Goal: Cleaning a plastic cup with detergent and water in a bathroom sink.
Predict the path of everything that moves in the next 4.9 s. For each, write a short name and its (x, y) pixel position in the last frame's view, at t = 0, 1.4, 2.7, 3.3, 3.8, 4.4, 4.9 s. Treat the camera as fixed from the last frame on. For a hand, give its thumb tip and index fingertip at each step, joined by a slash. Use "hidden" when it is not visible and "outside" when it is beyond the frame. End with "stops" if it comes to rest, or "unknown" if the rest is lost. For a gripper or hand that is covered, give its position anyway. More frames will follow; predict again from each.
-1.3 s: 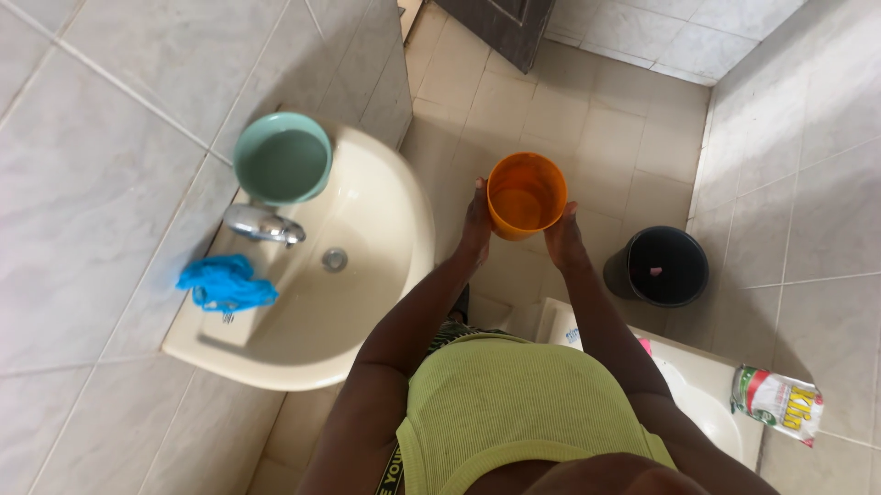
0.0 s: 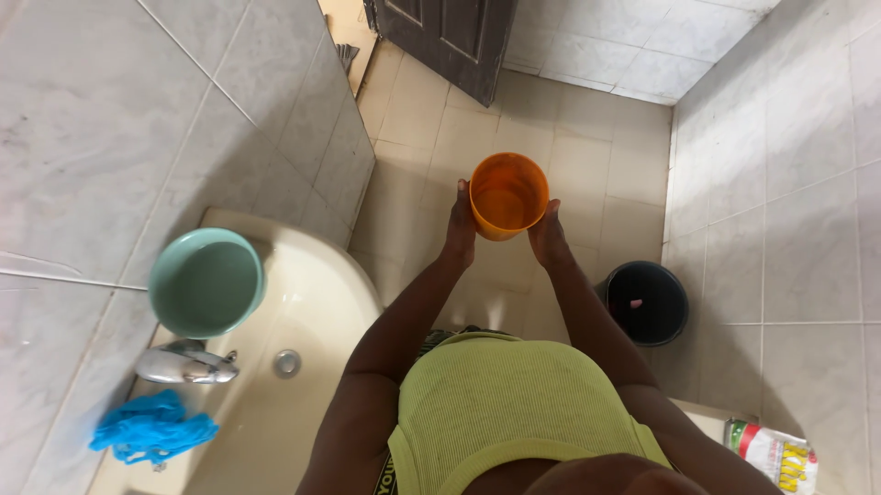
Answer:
orange plastic cup: (508, 195) (545, 132) (685, 121) (744, 155) (766, 180) (751, 247) (750, 309)
left hand: (459, 183)/(487, 181) (507, 100)/(530, 118) (664, 82)/(672, 109) (727, 116)/(731, 144) (767, 138)/(760, 169) (765, 213)/(747, 242) (771, 277)/(753, 302)
right hand: (560, 198)/(516, 181) (588, 144)/(558, 129) (727, 139)/(693, 123) (780, 174)/(755, 153) (792, 206)/(779, 190) (770, 264)/(769, 256) (763, 343)/(767, 325)

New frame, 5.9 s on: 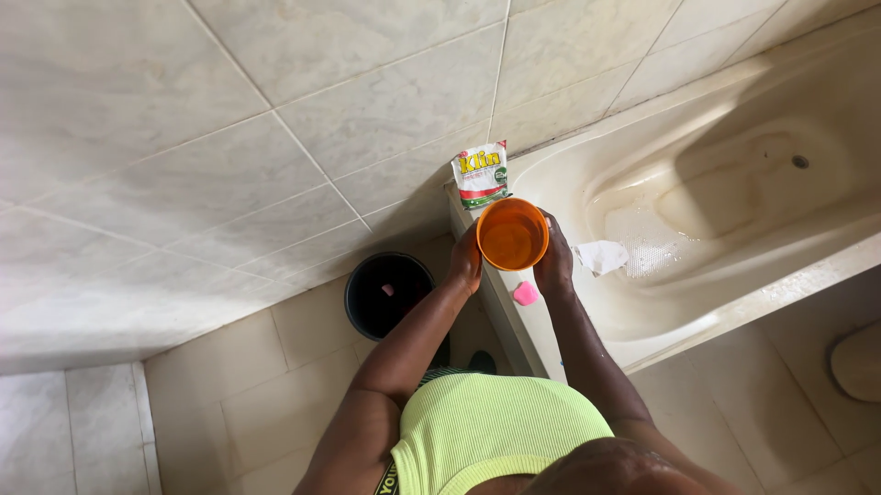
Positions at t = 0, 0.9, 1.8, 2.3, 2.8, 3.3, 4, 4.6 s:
orange plastic cup: (512, 234) (509, 245) (504, 249) (503, 250) (503, 251) (506, 252) (509, 237) (509, 237)
left hand: (479, 222)/(489, 218) (484, 234)/(490, 227) (481, 238)/(487, 233) (482, 239)/(489, 234) (482, 241)/(489, 235) (478, 238)/(488, 235) (483, 231)/(487, 226) (521, 226)/(526, 220)
right hand: (554, 222)/(530, 211) (536, 232)/(529, 225) (523, 238)/(518, 231) (521, 240)/(515, 234) (522, 240)/(514, 235) (528, 242)/(519, 235) (551, 237)/(538, 230) (563, 231)/(551, 224)

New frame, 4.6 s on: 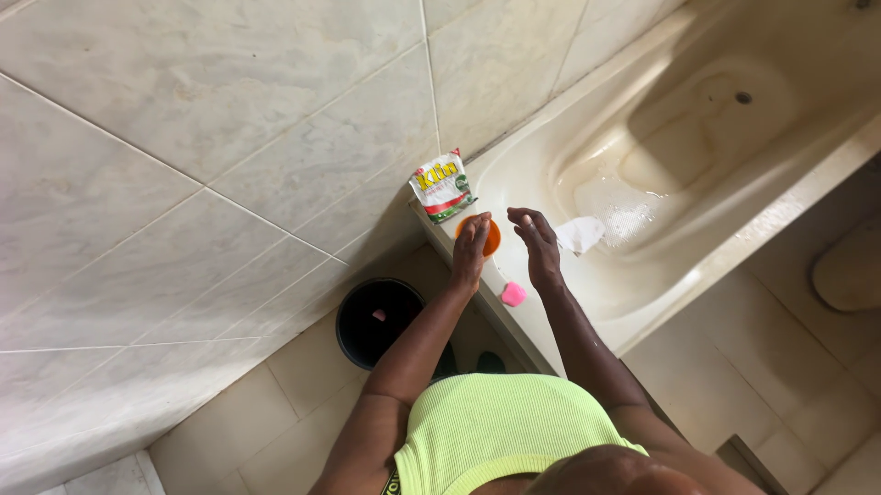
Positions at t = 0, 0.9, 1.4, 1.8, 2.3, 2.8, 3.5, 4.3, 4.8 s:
left hand: (484, 221)/(489, 214) (533, 228)/(539, 219) (567, 243)/(576, 237) (593, 264)/(603, 258) (646, 312)/(658, 307) (714, 387)/(725, 379) outside/(847, 491) outside outside
right hand: (527, 217)/(513, 212) (562, 233)/(548, 222) (600, 252)/(584, 239) (626, 278)/(613, 261) (683, 337)/(671, 316) (757, 425)/(744, 396) outside outside outside

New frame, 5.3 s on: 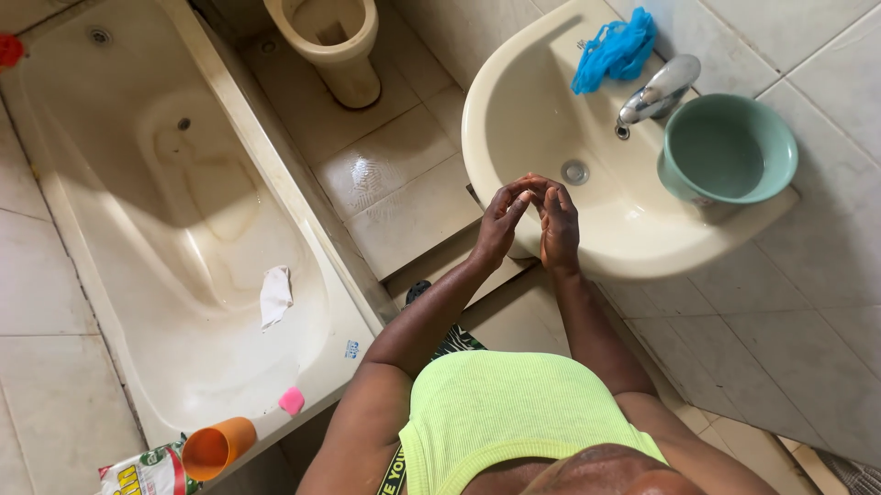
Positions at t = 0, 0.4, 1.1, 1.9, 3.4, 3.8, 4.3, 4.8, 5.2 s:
left hand: (526, 195)/(530, 182) (520, 162)/(526, 152) (522, 93)/(533, 86) (539, 48)/(547, 44) (560, 24)/(574, 23) (570, 27)/(583, 25) (578, 37)/(589, 37) (577, 39)/(587, 46) (580, 41)/(588, 49)
right hand: (556, 189)/(534, 180) (549, 153)/(529, 146) (549, 85)/(535, 78) (564, 34)/(553, 31) (583, 13)/(578, 9) (592, 20)/(587, 15) (600, 28)/(593, 24) (599, 32)/(591, 28) (600, 43)/(593, 42)

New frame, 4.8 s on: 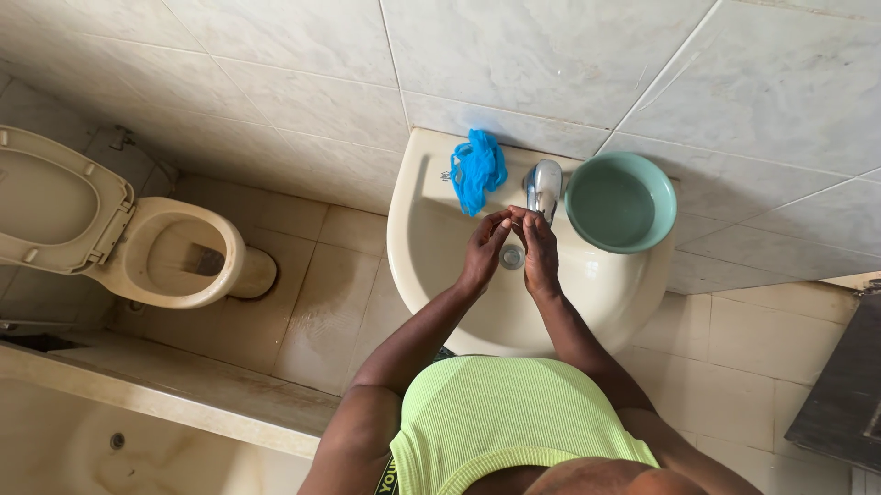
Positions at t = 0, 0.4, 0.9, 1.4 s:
left hand: (506, 222)/(510, 212) (510, 223)/(515, 217) (553, 240)/(557, 238) (581, 263)/(575, 254)
right hand: (531, 218)/(514, 211) (536, 222)/(522, 217) (582, 234)/(569, 239) (612, 258)/(598, 262)

